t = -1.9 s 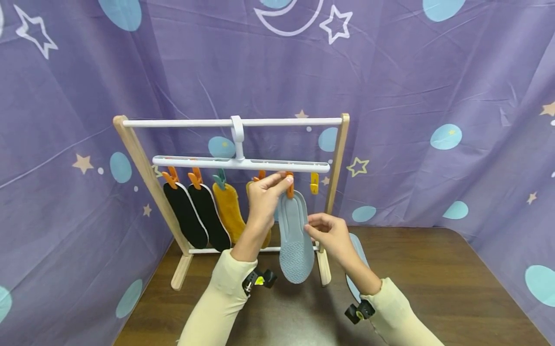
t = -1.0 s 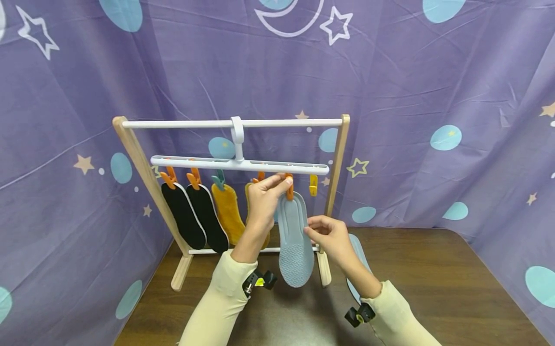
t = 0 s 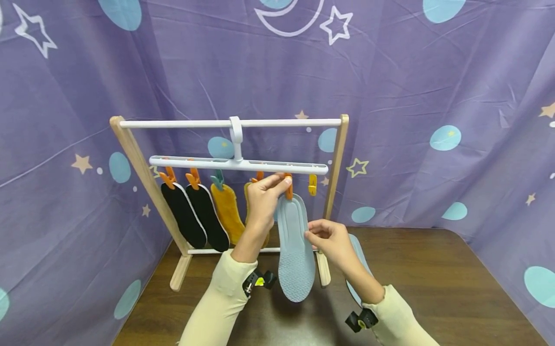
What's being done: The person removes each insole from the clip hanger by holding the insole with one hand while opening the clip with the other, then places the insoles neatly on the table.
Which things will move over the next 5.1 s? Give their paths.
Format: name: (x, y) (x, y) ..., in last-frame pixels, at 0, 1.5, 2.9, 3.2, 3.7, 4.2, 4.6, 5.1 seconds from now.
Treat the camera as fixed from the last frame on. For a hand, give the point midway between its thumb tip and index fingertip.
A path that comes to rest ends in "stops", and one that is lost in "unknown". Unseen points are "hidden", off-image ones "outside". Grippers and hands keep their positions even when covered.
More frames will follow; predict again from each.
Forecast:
light blue insole: (295, 246) (298, 244) (311, 247) (314, 247) (323, 241) (334, 235) (342, 237) (354, 237)
right hand: (299, 232) (303, 230) (316, 235) (319, 234) (328, 228) (341, 222) (349, 223) (360, 223)

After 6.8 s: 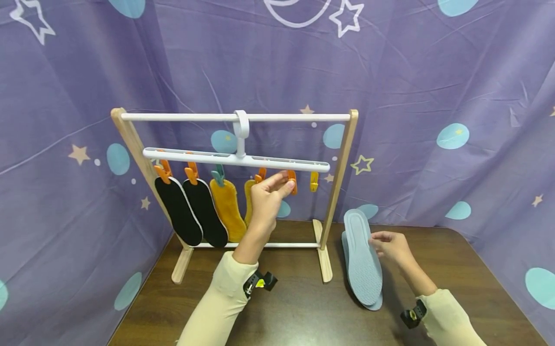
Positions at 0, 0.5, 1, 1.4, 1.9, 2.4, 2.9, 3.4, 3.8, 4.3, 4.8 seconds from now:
white clip hanger with colored clips: (239, 160) (240, 160) (240, 160) (240, 160) (240, 161) (239, 160) (240, 160) (243, 160) (247, 161) (254, 157) (254, 157)
left hand: (285, 177) (285, 178) (285, 178) (285, 178) (285, 179) (286, 179) (286, 178) (288, 178) (291, 179) (283, 177) (258, 174)
right hand: (363, 240) (363, 243) (363, 244) (362, 244) (360, 245) (359, 247) stops

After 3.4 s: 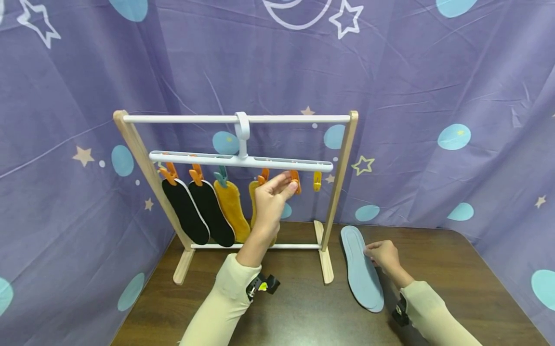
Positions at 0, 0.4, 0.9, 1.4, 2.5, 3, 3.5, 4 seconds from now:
white clip hanger with colored clips: (243, 161) (247, 162) (254, 158) (254, 158) (252, 157) stops
left hand: (288, 179) (291, 180) (283, 178) (258, 175) (268, 169) (268, 170) stops
right hand: (360, 251) (360, 253) (360, 253) (360, 253) (359, 253) (359, 254) (363, 257) (355, 239)

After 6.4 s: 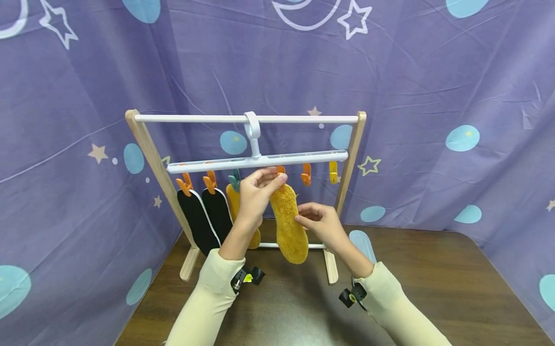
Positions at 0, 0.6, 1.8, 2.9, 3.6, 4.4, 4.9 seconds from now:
yellow fuzzy insole: (289, 224) (287, 227) (289, 230) (288, 231) (290, 231) (292, 233) (294, 234)

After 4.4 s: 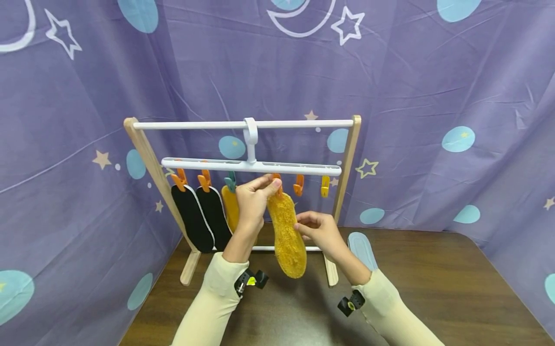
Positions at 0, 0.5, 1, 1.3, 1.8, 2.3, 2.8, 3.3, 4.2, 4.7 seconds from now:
yellow fuzzy insole: (287, 235) (290, 236) (291, 238) (294, 241) (300, 242) (308, 245) (318, 247) (331, 250) (352, 253) (360, 257)
right hand: (288, 223) (290, 225) (291, 227) (294, 229) (301, 230) (307, 233) (318, 235) (331, 238) (353, 241) (359, 243)

